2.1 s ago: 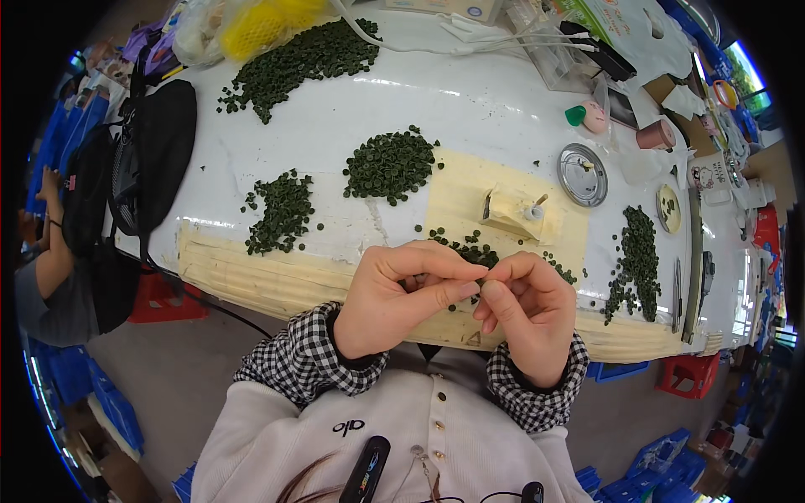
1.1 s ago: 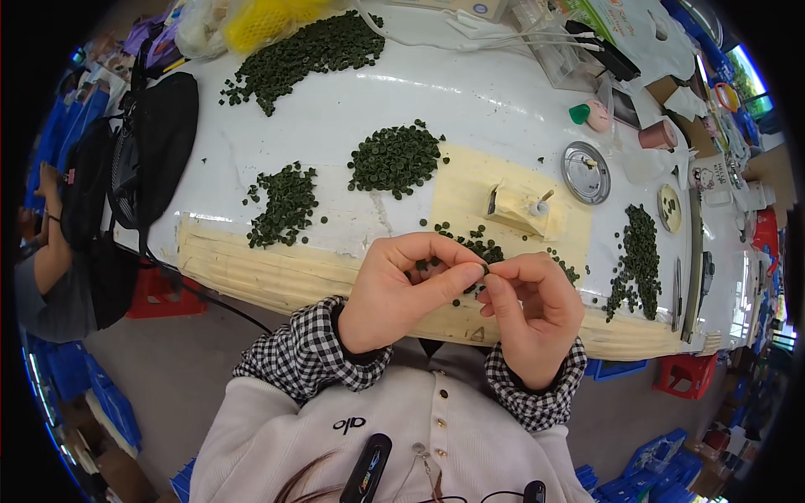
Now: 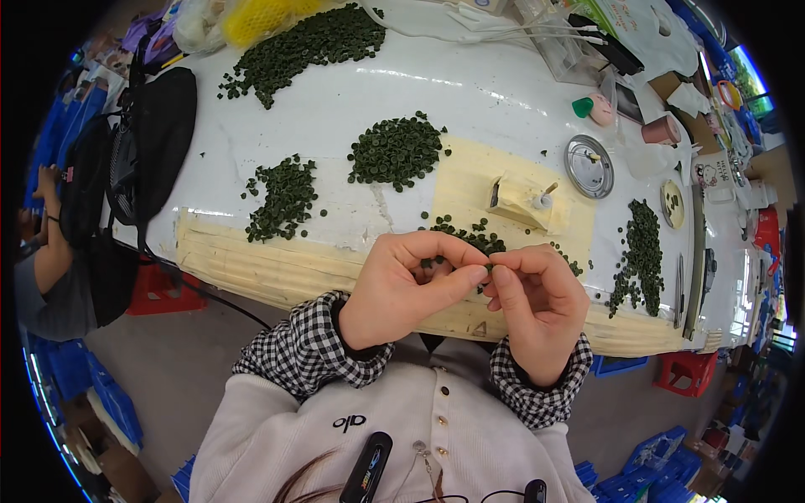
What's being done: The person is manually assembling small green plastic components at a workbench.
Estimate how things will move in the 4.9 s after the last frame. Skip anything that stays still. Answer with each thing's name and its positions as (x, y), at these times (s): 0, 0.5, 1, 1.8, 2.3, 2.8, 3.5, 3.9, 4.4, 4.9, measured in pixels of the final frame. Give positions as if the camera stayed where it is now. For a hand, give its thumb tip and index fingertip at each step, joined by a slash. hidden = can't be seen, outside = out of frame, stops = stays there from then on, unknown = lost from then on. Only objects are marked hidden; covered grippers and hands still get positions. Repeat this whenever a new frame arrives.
left hand: (474, 277)/(478, 269) (473, 269)/(478, 261) (431, 232)/(453, 218) (448, 242)/(479, 229) (440, 238)/(462, 228) (456, 257)/(476, 250) (472, 286)/(484, 273) (469, 282)/(484, 278) (467, 271)/(479, 278) (471, 287)/(480, 276)
right hand: (498, 274)/(500, 260) (497, 273)/(498, 258) (515, 277)/(517, 263) (518, 271)/(515, 263) (532, 267)/(530, 261) (538, 280)/(537, 271) (490, 287)/(498, 276) (497, 285)/(503, 276) (487, 294)/(496, 282) (491, 291)/(496, 277)

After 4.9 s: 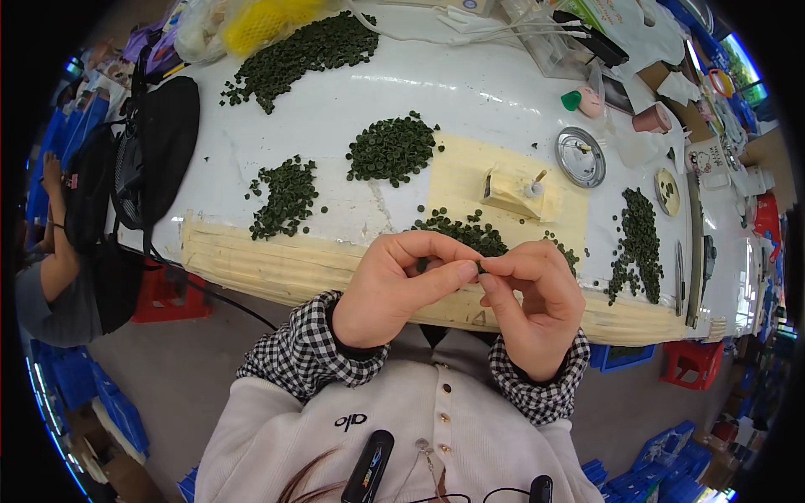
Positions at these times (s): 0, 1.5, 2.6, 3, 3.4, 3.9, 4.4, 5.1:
left hand: (467, 273)/(476, 264) (438, 250)/(441, 247) (365, 192)/(392, 193) (365, 189)/(394, 193) (381, 217)/(398, 180) (371, 202)/(393, 177) (361, 189)/(392, 197) (373, 201)/(408, 187)
right hand: (487, 278)/(491, 263) (559, 268)/(561, 256) (499, 293)/(502, 268) (500, 290)/(501, 264) (504, 279)/(507, 263) (495, 283)/(497, 270) (500, 273)/(503, 265) (506, 281)/(506, 270)

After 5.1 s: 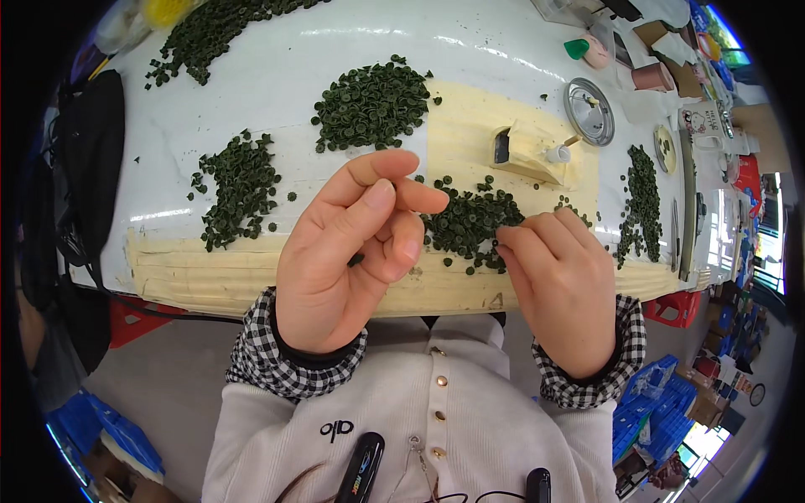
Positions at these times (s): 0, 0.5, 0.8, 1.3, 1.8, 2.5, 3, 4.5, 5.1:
small green plastic cap: hidden (401, 187) (444, 205) (479, 219) (481, 223) (486, 226) (480, 222) (499, 245) (507, 273)
left hand: (364, 183)/(411, 159) (364, 181)/(413, 163) (418, 205)/(449, 188) (467, 232)/(473, 197) (464, 236)/(475, 207) (459, 242)/(466, 221) (467, 238)/(471, 214) (478, 253)/(487, 231) (481, 273)/(505, 258)
right hand: (524, 259)/(524, 247) (516, 254)/(523, 251) (524, 244)/(531, 236) (503, 230)/(513, 220) (497, 234)/(509, 221) (503, 232)/(510, 222) (498, 252)/(501, 237) (507, 250)/(516, 231) (512, 272)/(525, 258)

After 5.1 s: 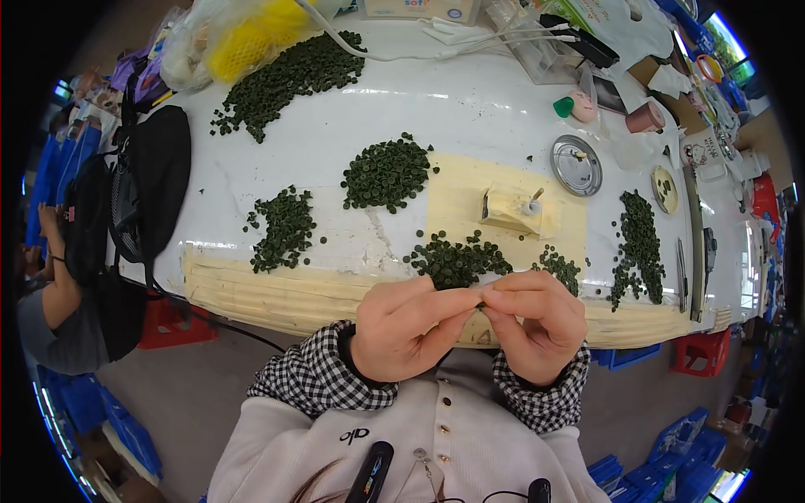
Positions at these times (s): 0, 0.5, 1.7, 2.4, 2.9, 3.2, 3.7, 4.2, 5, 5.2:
small green plastic cap: (481, 304) (478, 287) hidden hidden hidden hidden hidden hidden hidden hidden
left hand: (462, 306)/(475, 291) (460, 292)/(465, 277) (384, 228)/(407, 251) (403, 245)/(439, 245) (449, 261)/(475, 247) (447, 275)/(470, 276) (444, 274)/(467, 274) (461, 282)/(481, 282) (468, 271)/(495, 277) (467, 268)/(492, 270)
right hand: (488, 305)/(491, 291) (491, 293)/(492, 278) (554, 270)/(559, 266) (575, 276)/(565, 271) (530, 288)/(526, 284) (515, 295)/(516, 289) (505, 297)/(508, 293) (494, 292)/(503, 285) (496, 282)/(505, 277) (499, 279)/(506, 276)

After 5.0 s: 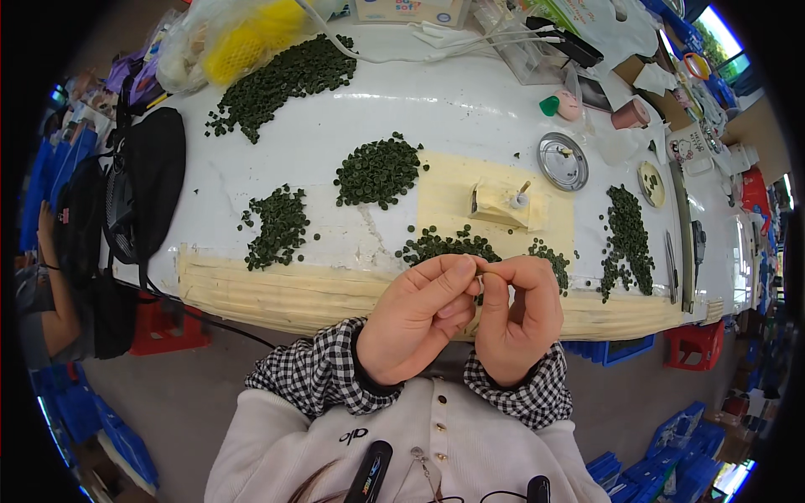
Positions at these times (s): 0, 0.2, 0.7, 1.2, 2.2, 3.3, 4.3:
left hand: (459, 263)/(485, 268) (458, 260)/(482, 261) (446, 253)/(471, 254) (461, 275)/(474, 278) (460, 293)/(466, 276) (457, 286)/(462, 267) (369, 224)/(388, 204)

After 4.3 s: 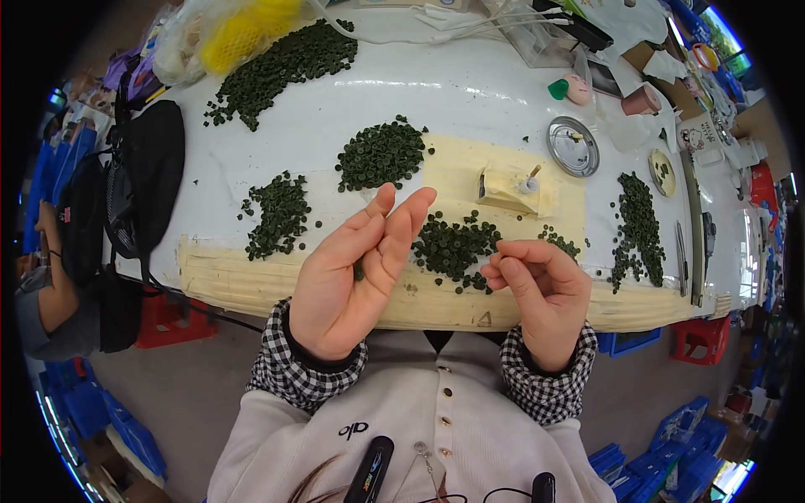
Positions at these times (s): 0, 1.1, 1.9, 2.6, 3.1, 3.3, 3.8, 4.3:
small green plastic cap: hidden hidden (465, 261) (466, 263) (474, 275) stops
left hand: (371, 210)/(390, 189) (412, 234)/(439, 234) (446, 260)/(463, 252) (452, 273)/(458, 255) (457, 281)/(468, 265) (454, 285)/(462, 272) (459, 276)/(465, 264) (458, 278)/(463, 272)
right hand: (508, 263)/(502, 248) (494, 279)/(490, 257) (495, 282)/(501, 267) (478, 280)/(482, 261) (483, 278)/(486, 262) stops

